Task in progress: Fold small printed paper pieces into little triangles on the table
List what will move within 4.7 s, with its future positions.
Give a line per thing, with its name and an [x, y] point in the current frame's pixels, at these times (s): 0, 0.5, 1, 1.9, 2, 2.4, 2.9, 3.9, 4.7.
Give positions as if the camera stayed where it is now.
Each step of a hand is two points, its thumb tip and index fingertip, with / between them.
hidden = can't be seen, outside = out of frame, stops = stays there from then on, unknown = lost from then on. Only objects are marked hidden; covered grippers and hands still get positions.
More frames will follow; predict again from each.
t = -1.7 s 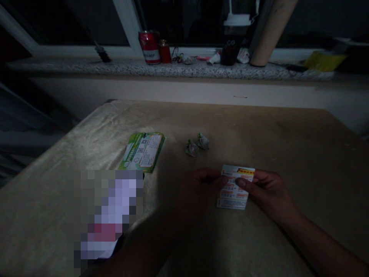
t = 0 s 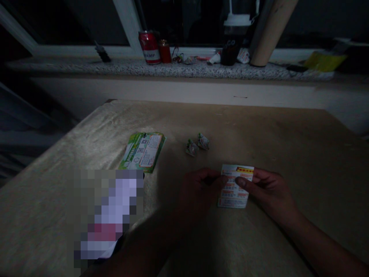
small printed paper leaflet: [235, 185] [235, 185] [234, 181] [227, 185] [225, 185] [224, 184] [224, 182] [223, 187] [236, 213]
left hand: [227, 178]/[225, 180] [225, 176]/[226, 180] [225, 177]/[225, 182] [222, 181]/[221, 173] [219, 182]/[215, 170] [215, 181]/[215, 170] [222, 193]/[224, 184] [221, 209]/[224, 187] [238, 208]/[235, 208]
right hand: [237, 180]/[233, 177] [236, 178]/[233, 176] [234, 180]/[232, 173] [238, 172]/[239, 169] [235, 178]/[236, 169] [230, 188]/[227, 174] [235, 180]/[229, 170] [232, 192]/[225, 182] [245, 207]/[245, 211]

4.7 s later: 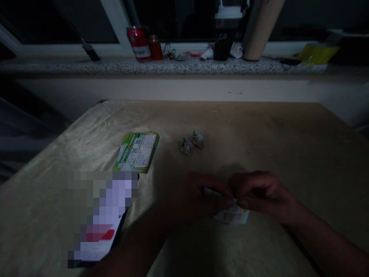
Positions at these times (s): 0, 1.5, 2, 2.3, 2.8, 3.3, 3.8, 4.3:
small printed paper leaflet: [231, 209] [227, 180] [232, 192] [238, 179] [225, 175] [225, 177] [223, 173] [223, 170]
left hand: [232, 204]/[230, 204] [211, 171]/[214, 171] [216, 179]/[218, 183] [203, 165]/[204, 169] [210, 166]/[210, 168] [219, 171]/[218, 175] [217, 169]/[218, 168] [212, 170]/[209, 172]
right hand: [239, 203]/[240, 207] [245, 164]/[241, 165] [236, 178]/[234, 182] [247, 165]/[248, 166] [245, 172]/[234, 170] [232, 180]/[233, 179] [236, 180]/[232, 174] [239, 175]/[231, 170]

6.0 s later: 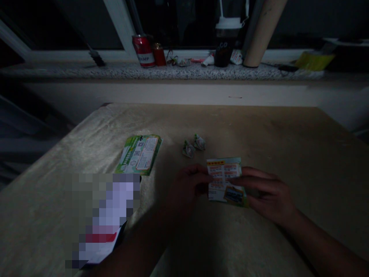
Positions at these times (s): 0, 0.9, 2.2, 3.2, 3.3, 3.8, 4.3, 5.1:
small printed paper leaflet: [225, 182] [238, 171] [233, 191] [234, 187] [233, 187] [233, 189] [233, 189] [230, 198]
left hand: [213, 177]/[210, 175] [223, 184]/[226, 187] [228, 186]/[226, 186] [226, 186]/[226, 182] [227, 187]/[226, 184] [226, 186]/[224, 185] [224, 186]/[223, 186] [228, 189]/[225, 191]
right hand: [236, 190]/[230, 182] [246, 177]/[244, 185] [239, 189]/[237, 187] [240, 189]/[240, 185] [241, 188]/[240, 185] [240, 188]/[237, 186] [240, 188]/[238, 187] [234, 188]/[233, 191]

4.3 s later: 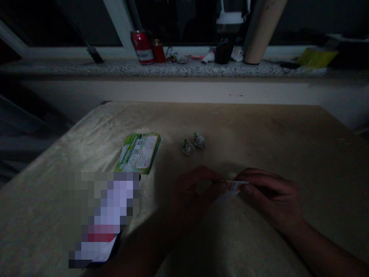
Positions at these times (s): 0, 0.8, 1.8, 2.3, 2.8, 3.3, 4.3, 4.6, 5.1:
small printed paper leaflet: [233, 188] [230, 197] [237, 190] [239, 190] [240, 190] [240, 191] [241, 191] [240, 190] [231, 184]
left hand: [224, 185]/[224, 185] [229, 187]/[225, 190] [230, 193]/[230, 196] [231, 194]/[231, 195] [233, 194]/[232, 194] [234, 196]/[233, 194] [234, 196]/[233, 195] [232, 195]/[232, 191] [222, 179]/[216, 169]
right hand: [240, 187]/[238, 185] [234, 187]/[233, 190] [243, 179]/[241, 182] [244, 179]/[242, 182] [244, 178]/[242, 181] [245, 179]/[243, 183] [246, 179]/[246, 184] [247, 178]/[245, 184] [244, 180]/[245, 183]

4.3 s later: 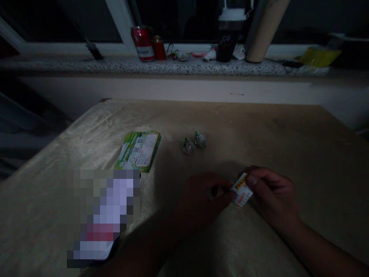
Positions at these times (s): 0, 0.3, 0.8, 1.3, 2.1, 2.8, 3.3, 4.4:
small printed paper leaflet: [242, 190] [241, 189] [232, 183] [232, 182] [232, 183] [232, 183] [232, 183] [233, 197]
left hand: [235, 195]/[234, 194] [233, 194]/[232, 190] [223, 178]/[216, 167] [223, 177]/[220, 177] [221, 177]/[220, 178] [221, 178]/[219, 178] [222, 178]/[218, 177] [228, 195]/[226, 198]
right hand: [247, 178]/[247, 184] [248, 177]/[246, 183] [245, 179]/[246, 182] [244, 178]/[246, 181] [244, 175]/[246, 180] [242, 177]/[245, 181] [242, 178]/[245, 182] [234, 189]/[237, 194]

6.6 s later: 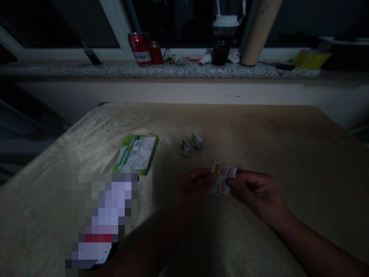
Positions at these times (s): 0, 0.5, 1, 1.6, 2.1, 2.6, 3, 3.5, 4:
small printed paper leaflet: [223, 178] [220, 178] [218, 175] [227, 180] [229, 181] [229, 182] [230, 185] [225, 193] [225, 203]
left hand: [217, 175]/[217, 176] [217, 173]/[216, 174] [214, 170]/[213, 174] [220, 178]/[220, 179] [221, 179]/[221, 180] [220, 180]/[220, 182] [222, 181]/[221, 183] [228, 186]/[226, 182] [225, 189]/[226, 186]
right hand: [226, 183]/[226, 189] [226, 184]/[228, 198] [226, 186]/[232, 204] [230, 182]/[232, 188] [235, 180]/[234, 186] [236, 179]/[237, 184] [243, 179]/[241, 185] [231, 186]/[231, 190] [230, 189]/[231, 194]

